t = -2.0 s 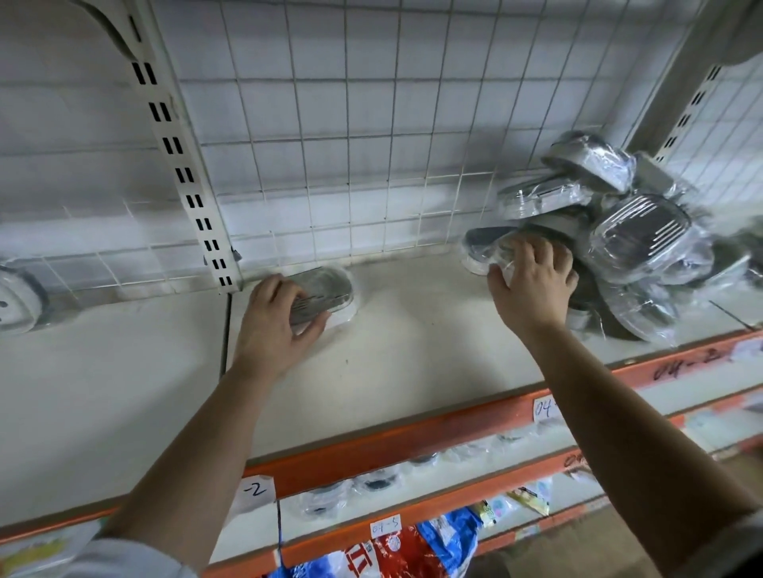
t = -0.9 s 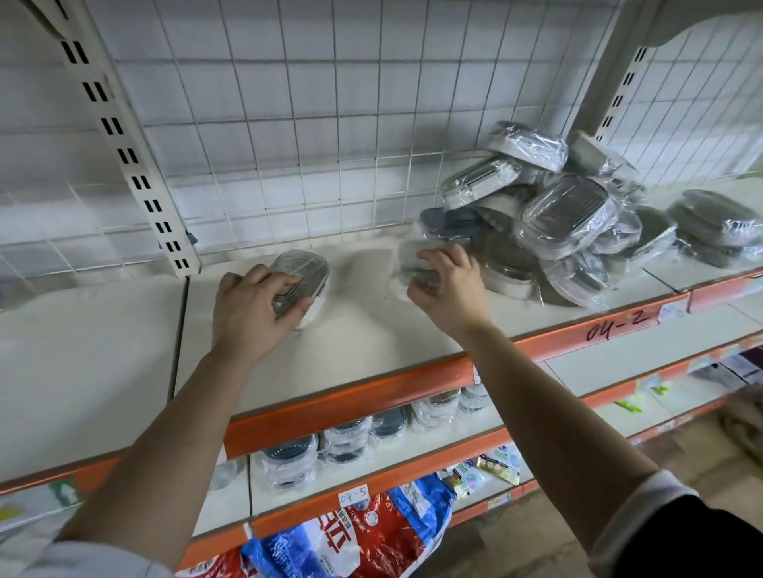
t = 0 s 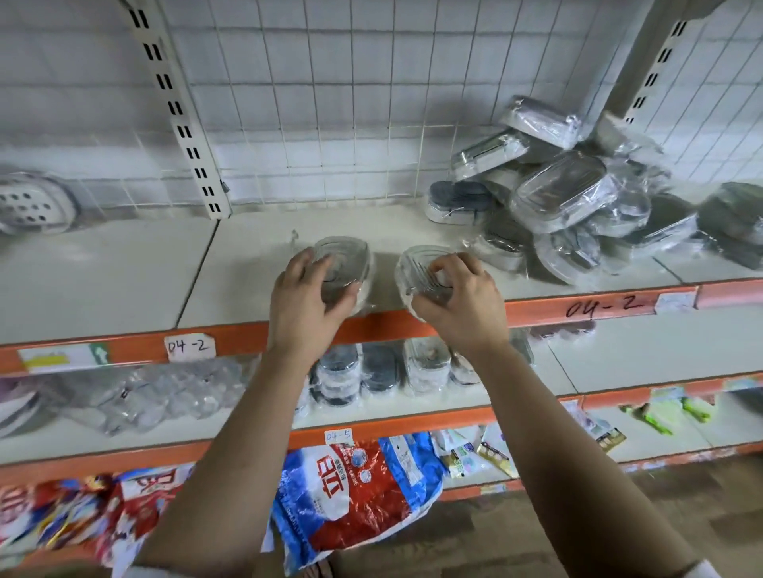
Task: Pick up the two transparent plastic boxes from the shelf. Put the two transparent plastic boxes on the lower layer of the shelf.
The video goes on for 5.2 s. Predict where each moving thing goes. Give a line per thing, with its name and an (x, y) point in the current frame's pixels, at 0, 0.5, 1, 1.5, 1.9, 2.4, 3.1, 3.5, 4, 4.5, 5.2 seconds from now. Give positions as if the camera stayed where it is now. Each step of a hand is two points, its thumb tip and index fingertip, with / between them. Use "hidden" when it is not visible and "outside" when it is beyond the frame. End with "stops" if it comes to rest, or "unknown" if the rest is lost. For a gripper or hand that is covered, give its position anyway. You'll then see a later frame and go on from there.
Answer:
wrapped soap box with clear greenish lid: (341, 272) (475, 379) (488, 392) (512, 376) (508, 357) (498, 361) (519, 352) (534, 339) (524, 344) stops
wrapped soap box with clear greenish lid: (426, 278) (592, 384) (585, 402) (568, 372) (536, 325) (498, 298) (504, 300) (504, 300) (504, 300) hidden hidden
left hand: (353, 287)/(329, 264) (503, 406)/(454, 372) (508, 414)/(470, 386) (528, 389)/(498, 371) (526, 370)/(495, 355) (513, 374)/(486, 361) (536, 365)/(510, 351) (548, 347)/(522, 336) (543, 358)/(520, 340) (586, 381)/(565, 382) (587, 291)/(563, 288)
right hand: (416, 297)/(430, 273) (589, 410)/(581, 375) (579, 425)/(582, 402) (560, 390)/(562, 375) (530, 337)/(531, 327) (488, 309)/(493, 297) (525, 322)/(520, 311) (552, 363)/(546, 355) (566, 374)/(558, 365) (629, 368)/(615, 370) (664, 279)/(644, 285)

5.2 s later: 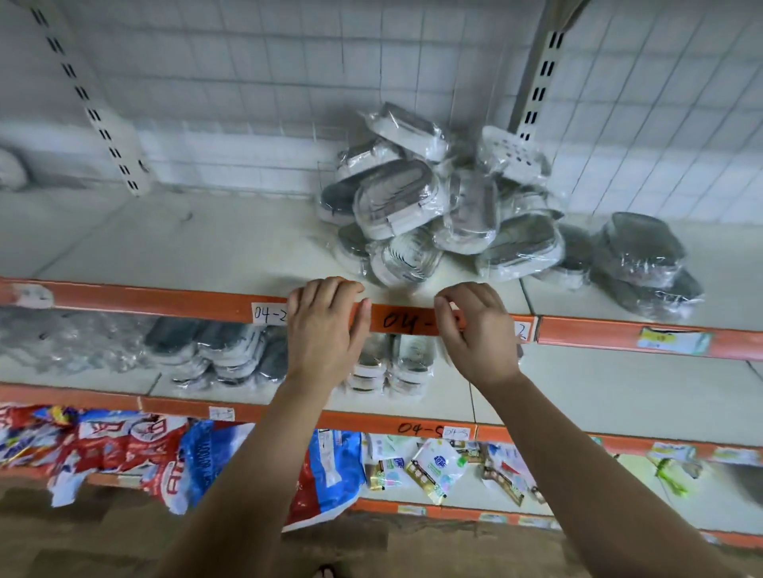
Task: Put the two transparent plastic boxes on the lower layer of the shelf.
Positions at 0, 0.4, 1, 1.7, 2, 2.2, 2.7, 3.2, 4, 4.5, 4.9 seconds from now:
wrapped soap box with clear ribbed lid: (398, 198) (398, 198) (402, 197) (365, 198) (373, 199) (396, 215) (533, 312) (609, 420) (568, 399) (571, 358) (574, 360)
wrapped soap box with frosted clear lid: (469, 211) (469, 211) (469, 211) (464, 206) (466, 221) (486, 239) (620, 327) (671, 417) (618, 410) (624, 395) (622, 386)
left hand: (361, 296)/(354, 291) (367, 227)/(360, 205) (392, 212)/(392, 175) (366, 213)/(346, 184) (374, 215)/(354, 186) (396, 232)/(374, 198) (542, 329)/(500, 293) (614, 435)/(566, 400) (573, 412)/(544, 394) (583, 369)/(552, 355) (578, 388)/(554, 365)
right hand: (445, 296)/(443, 302) (425, 252)/(425, 259) (450, 245)/(450, 250) (442, 219)/(463, 208) (450, 234)/(468, 220) (473, 257)/(491, 241) (632, 359)/(643, 332) (686, 444)/(684, 423) (613, 422)/(618, 416) (619, 408)/(620, 401) (614, 395)/(615, 388)

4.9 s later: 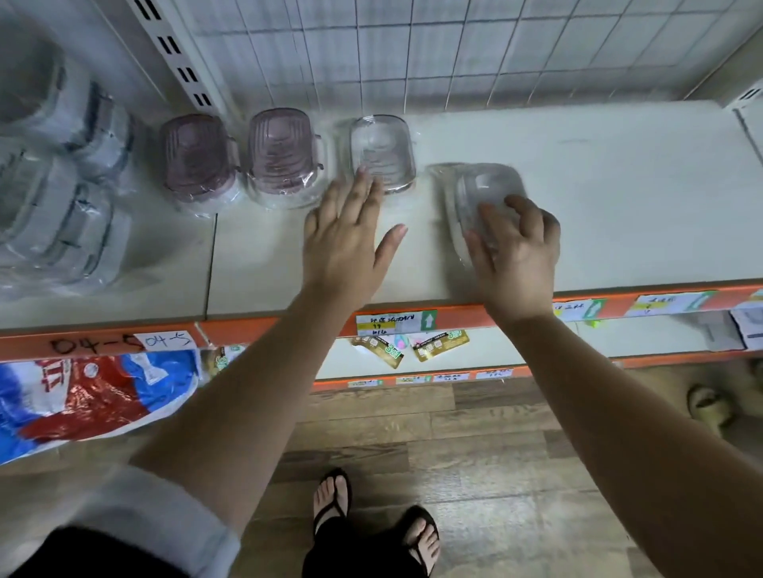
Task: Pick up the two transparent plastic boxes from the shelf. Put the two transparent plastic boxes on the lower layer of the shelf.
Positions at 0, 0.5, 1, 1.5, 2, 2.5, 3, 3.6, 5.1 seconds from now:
wrapped soap box with frosted clear lid: (489, 209) (470, 155) (466, 163) stops
left hand: (401, 225)/(374, 185) (359, 258)/(347, 236) (315, 298)/(311, 284) unknown
right hand: (473, 229)/(484, 213) (454, 186)/(466, 143) (526, 271)/(538, 224) unknown

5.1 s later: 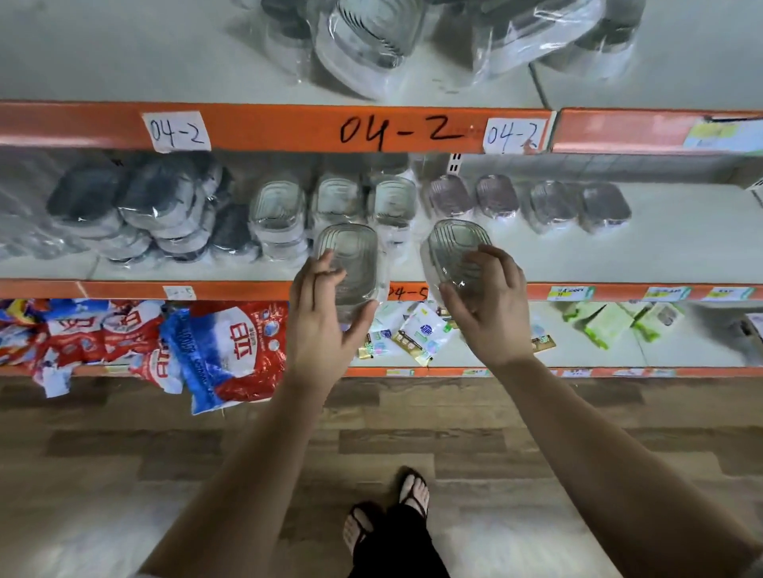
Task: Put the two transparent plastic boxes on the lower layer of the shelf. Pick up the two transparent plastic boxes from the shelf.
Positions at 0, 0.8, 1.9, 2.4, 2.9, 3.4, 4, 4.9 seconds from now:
wrapped soap box with clear greenish lid: (457, 256) (411, 187) (385, 138) stops
wrapped soap box with clear greenish lid: (351, 268) (333, 211) (357, 208) (388, 187) stops
wrapped soap box with clear greenish lid: (536, 30) (536, 30) (536, 30) (536, 30) (536, 30) (536, 30) (536, 30) outside
left hand: (371, 296)/(340, 277) (353, 233)/(328, 219) (375, 227)/(352, 212) (411, 208)/(385, 194) (413, 240)/(402, 224) (420, 253)/(406, 258) (512, 65)/(496, 68) (543, 30)/outside
right hand: (445, 284)/(466, 264) (397, 206)/(413, 191) (417, 182)/(419, 173) (455, 237)/(457, 227) (455, 258)/(457, 250) (515, 252)/(515, 260) (652, 55)/(634, 74) (649, 28)/(641, 26)

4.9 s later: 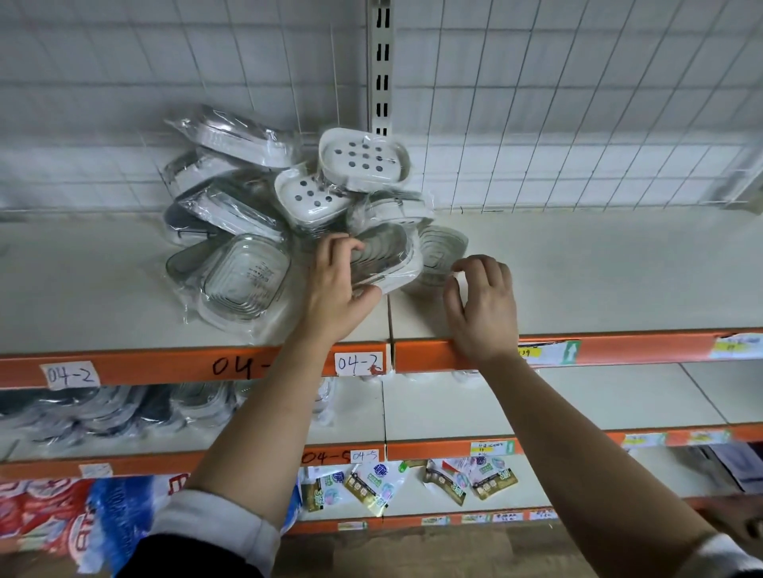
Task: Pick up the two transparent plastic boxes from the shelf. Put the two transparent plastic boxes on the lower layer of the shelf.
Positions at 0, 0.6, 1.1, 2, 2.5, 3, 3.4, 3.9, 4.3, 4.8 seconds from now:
wrapped soap box with clear greenish lid: (384, 256) (379, 273) (371, 275) (254, 370) (95, 538) (146, 428) (180, 371) (176, 384) stops
wrapped soap box with clear greenish lid: (439, 253) (441, 250) (455, 267) (391, 339) (257, 484) (245, 438) (238, 431) (236, 388) (245, 331) (258, 320)
left hand: (373, 287)/(361, 254) (382, 294)/(352, 269) (382, 295)/(355, 271) (257, 397)/(229, 342) (103, 559)/(87, 508) (163, 443)/(136, 422) (200, 380)/(172, 364) (189, 413)/(177, 384) (184, 424)/(178, 393) (188, 405)/(181, 376)
right hand: (455, 280)/(456, 272) (439, 282)/(433, 263) (428, 287)/(466, 277) (361, 390)/(390, 347) (216, 543)/(261, 501) (218, 472)/(245, 446) (216, 462)/(241, 437) (219, 413)/(241, 394) (230, 349)/(249, 336) (239, 329)/(257, 313)

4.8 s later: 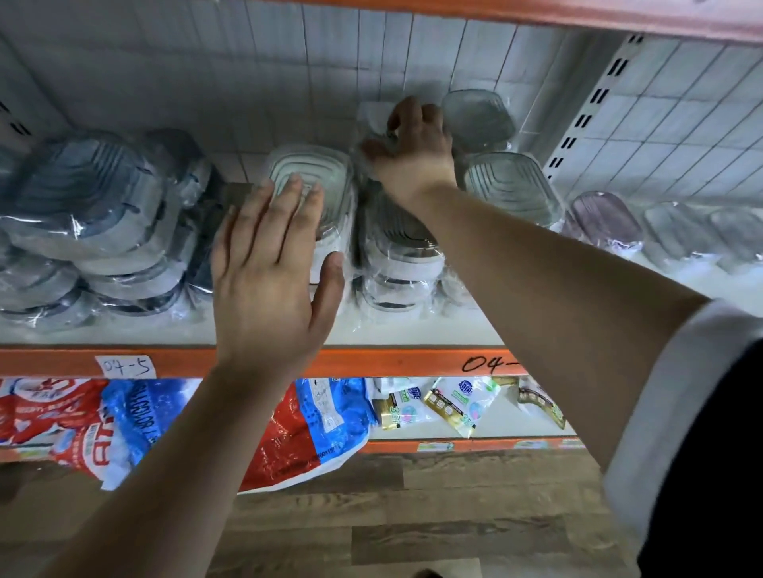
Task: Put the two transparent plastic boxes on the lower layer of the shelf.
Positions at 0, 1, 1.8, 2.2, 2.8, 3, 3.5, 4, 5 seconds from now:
left hand: (326, 245)/(304, 187) (327, 255)/(308, 198) (329, 257)/(307, 199) (351, 294)/(325, 228) unknown
right hand: (368, 140)/(394, 117) (361, 134)/(379, 111) (377, 138)/(386, 130) (388, 196)/(392, 168) outside unknown

